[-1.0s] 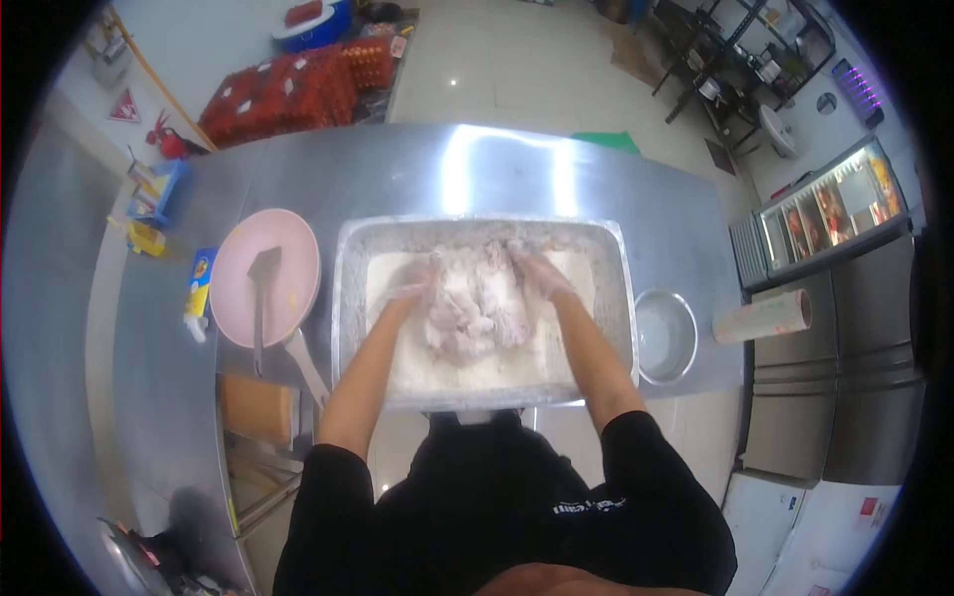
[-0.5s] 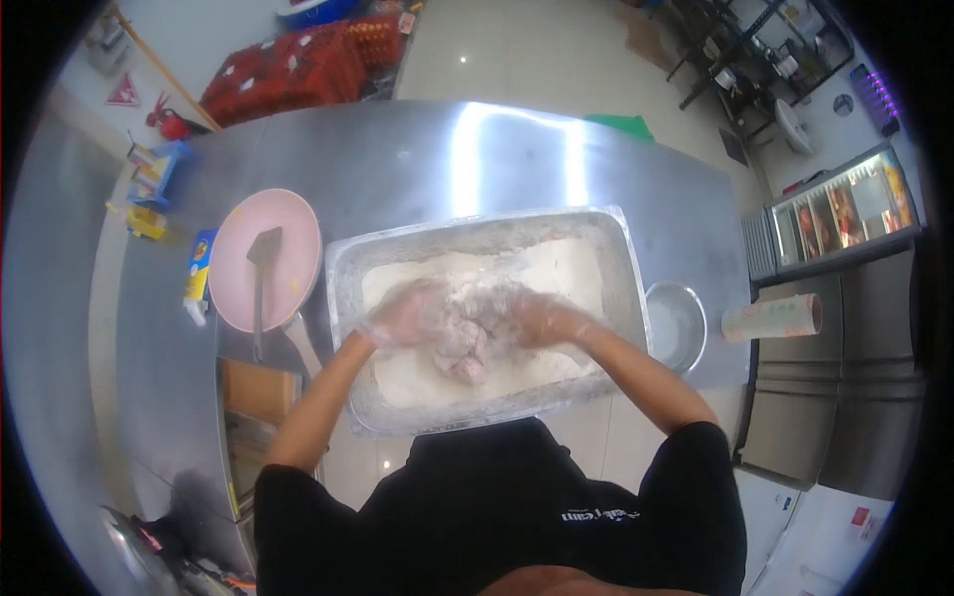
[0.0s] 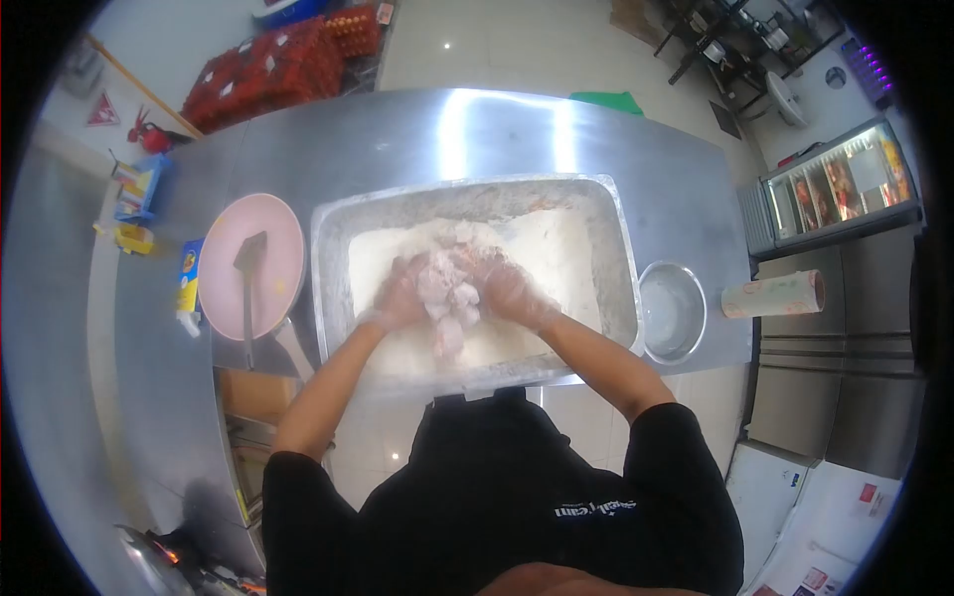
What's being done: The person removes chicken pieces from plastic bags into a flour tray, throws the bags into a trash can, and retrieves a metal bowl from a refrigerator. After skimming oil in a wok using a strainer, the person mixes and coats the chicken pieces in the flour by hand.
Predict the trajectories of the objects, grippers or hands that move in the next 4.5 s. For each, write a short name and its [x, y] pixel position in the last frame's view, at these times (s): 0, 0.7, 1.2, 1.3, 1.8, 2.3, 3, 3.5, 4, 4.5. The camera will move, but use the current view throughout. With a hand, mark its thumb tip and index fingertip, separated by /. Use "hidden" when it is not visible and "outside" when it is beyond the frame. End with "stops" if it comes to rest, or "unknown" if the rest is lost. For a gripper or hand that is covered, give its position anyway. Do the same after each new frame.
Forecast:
pile of floured chicken pieces: [452, 289] [461, 283] [466, 274] [464, 266] [449, 267] [465, 263] [465, 296] [457, 270] [461, 267] [540, 234]
left hand: [440, 313]/[425, 251] [427, 282]/[418, 236] [450, 290]/[455, 287] [450, 260]/[463, 261] [432, 285]/[428, 252] [409, 216]/[402, 227] [432, 314]/[449, 255] [466, 267]/[448, 222] [436, 271]/[416, 227] [505, 250]/[498, 212]
right hand: [479, 292]/[456, 257] [514, 248]/[517, 217] [484, 306]/[482, 283] [478, 296]/[469, 272] [484, 275]/[468, 249] [516, 211]/[524, 217] [485, 329]/[467, 287] [460, 277]/[467, 245] [470, 257]/[472, 245] [588, 238]/[599, 214]

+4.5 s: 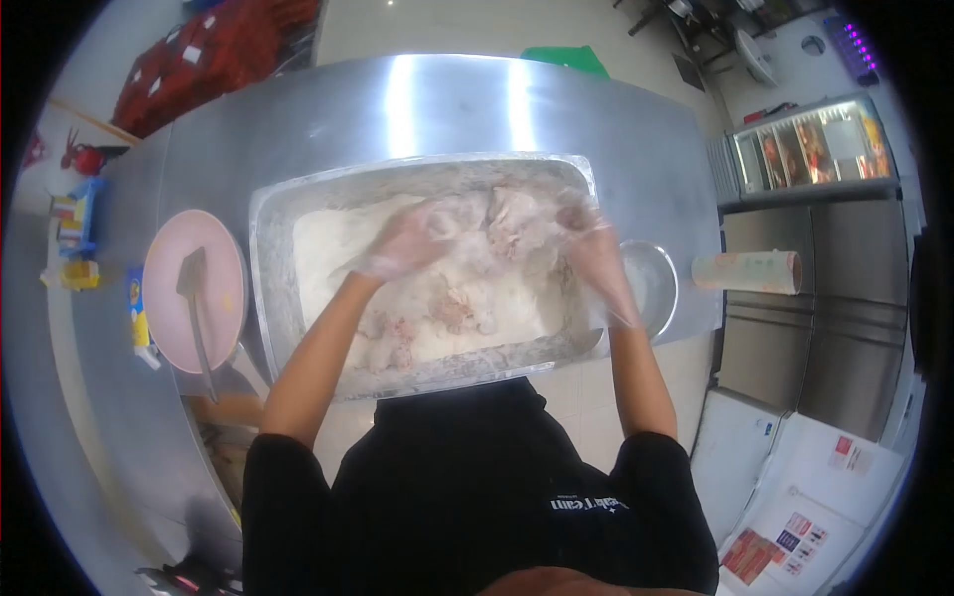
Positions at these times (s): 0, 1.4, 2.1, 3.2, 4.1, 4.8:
pile of floured chicken pieces: [499, 226] [500, 222] [491, 230] [528, 235] [512, 251] [512, 251]
single floured chicken piece: hidden [394, 354] [378, 315] [473, 210] hidden hidden
left hand: [461, 254]/[449, 205] [409, 289]/[396, 242] [392, 326]/[365, 287] [486, 233]/[476, 193] [402, 371]/[382, 331] [341, 324]/[337, 297]
right hand: [554, 232]/[566, 201] [513, 280]/[506, 252] [392, 336]/[368, 305] [565, 276]/[568, 258] [418, 350]/[415, 339] [422, 288]/[410, 273]

